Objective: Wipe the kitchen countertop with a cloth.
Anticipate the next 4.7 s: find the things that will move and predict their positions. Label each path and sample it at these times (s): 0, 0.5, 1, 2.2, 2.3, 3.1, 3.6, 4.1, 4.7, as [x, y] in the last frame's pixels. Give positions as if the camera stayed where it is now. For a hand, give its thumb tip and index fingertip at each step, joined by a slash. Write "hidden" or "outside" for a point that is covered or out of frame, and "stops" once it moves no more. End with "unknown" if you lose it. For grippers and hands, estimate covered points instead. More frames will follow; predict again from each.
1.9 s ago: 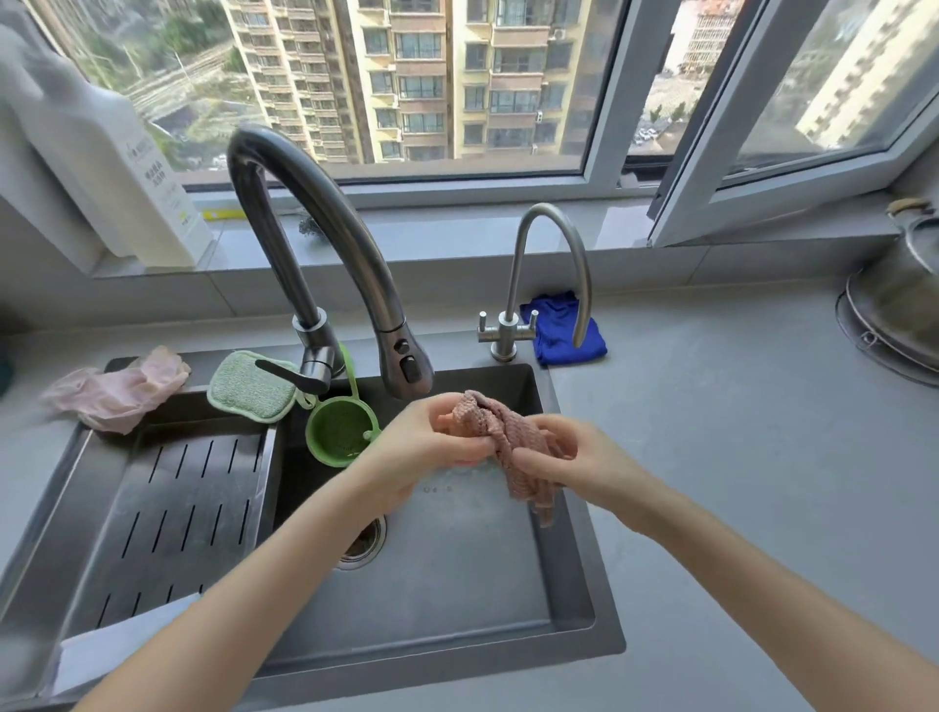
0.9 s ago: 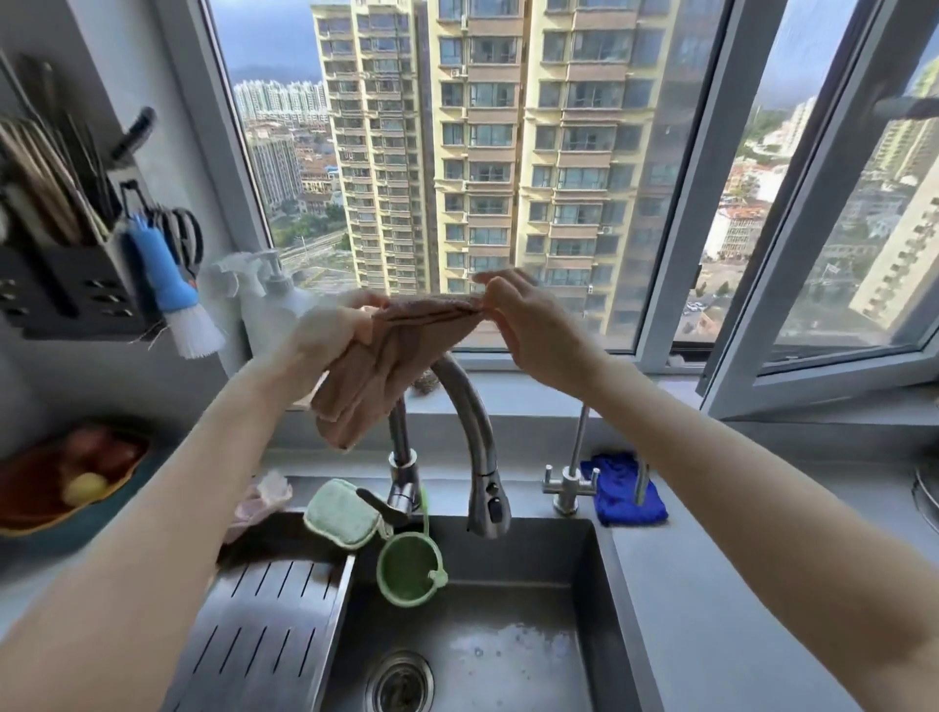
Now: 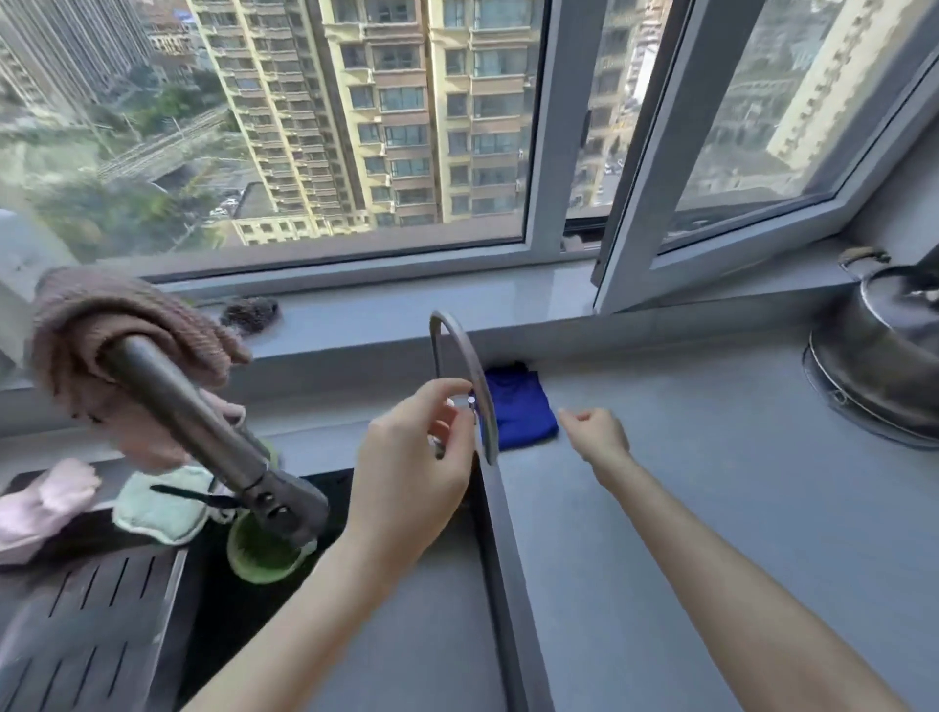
blue cloth: [516, 407] [521, 404] outside [722, 545] [831, 547] [715, 405] [578, 426] [736, 481] [645, 498]
left hand: [466, 411]/[478, 390] [440, 490]/[447, 474] [505, 601]/[521, 594] [535, 492]/[545, 482] [537, 487]/[547, 478] [508, 453]/[506, 435] [474, 475]/[471, 454] [455, 537]/[454, 511] [443, 586]/[448, 558]
right hand: [559, 409]/[572, 432] [522, 409]/[527, 397] outside [723, 583]/[695, 541] [821, 575]/[798, 531] [726, 419]/[719, 386] [578, 454]/[548, 428] [739, 476]/[723, 446] [631, 523]/[628, 474]

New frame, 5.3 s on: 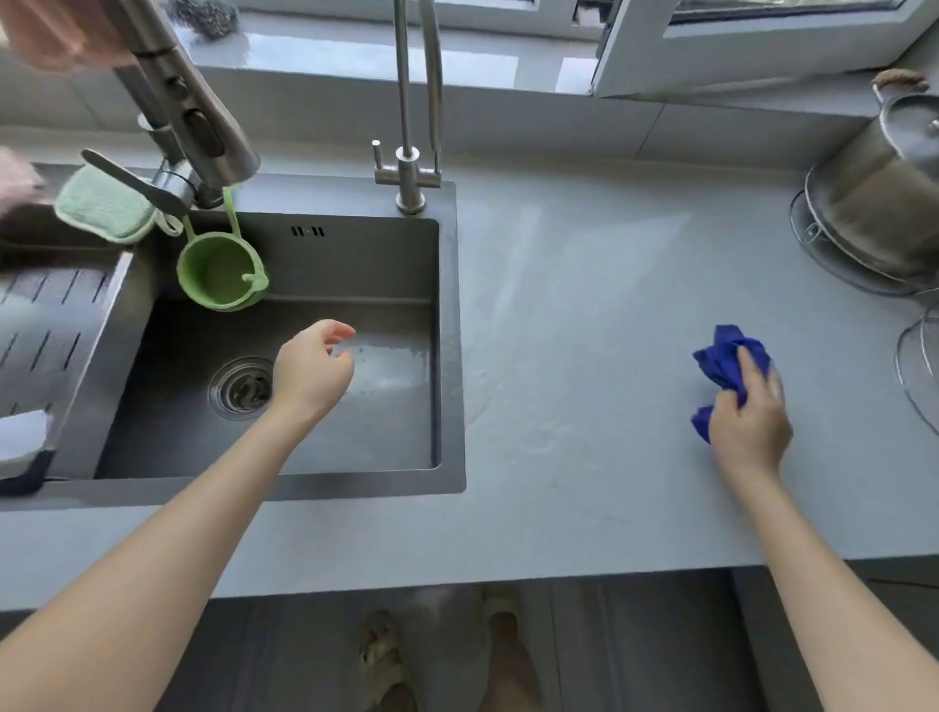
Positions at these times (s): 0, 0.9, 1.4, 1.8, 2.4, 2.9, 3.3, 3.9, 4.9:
blue cloth: [729, 373] [576, 364] [467, 324] [680, 297] [420, 277] [618, 269] [568, 386] [289, 444] [318, 350]
left hand: [338, 352]/[351, 332] [273, 361]/[294, 336] [293, 335]/[310, 318] [313, 304]/[327, 288] [307, 337]/[316, 327] [263, 432]/[273, 423] [264, 427]/[278, 419] [231, 377]/[261, 375] [263, 261]/[360, 276]
right hand: [729, 394]/[739, 351] [570, 402]/[582, 353] [460, 353]/[462, 315] [667, 311]/[688, 283] [434, 313]/[406, 293] [607, 288]/[611, 257] [576, 417]/[574, 371] [286, 440]/[281, 402] unknown

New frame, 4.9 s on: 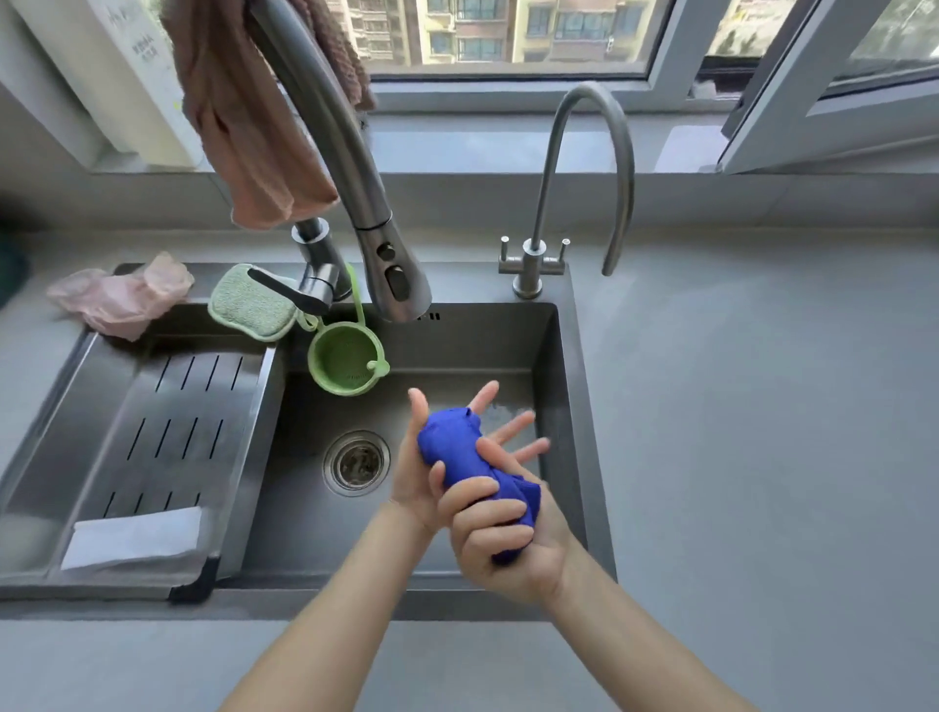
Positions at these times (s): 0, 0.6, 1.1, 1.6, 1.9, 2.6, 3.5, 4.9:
blue cloth: [472, 467] [484, 449] [519, 416] [555, 478] [835, 541] outside [603, 279] outside
left hand: [426, 383]/[503, 381] [512, 401]/[492, 418] [521, 425]/[512, 438] [557, 438]/[560, 434] [609, 451]/[604, 435] [620, 340]/[632, 334] [525, 335]/[514, 315] [529, 537]/[543, 544]

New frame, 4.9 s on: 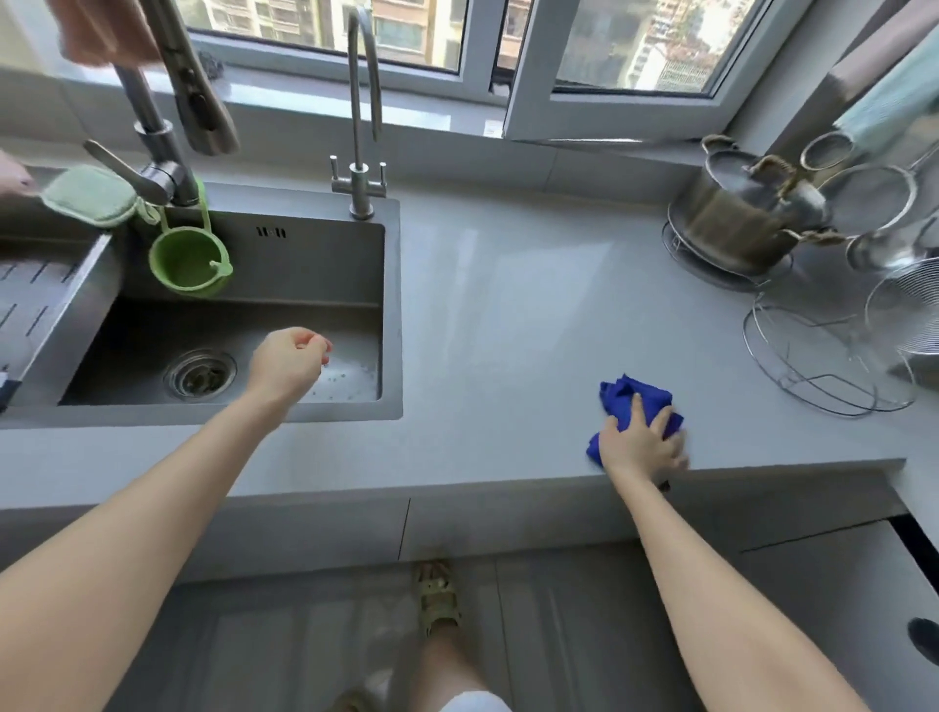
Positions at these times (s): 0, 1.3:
blue cloth: [635, 411] [422, 206]
left hand: [319, 337]/[333, 348] [329, 255]/[330, 251]
right hand: [614, 419]/[637, 399] [404, 222]/[392, 205]

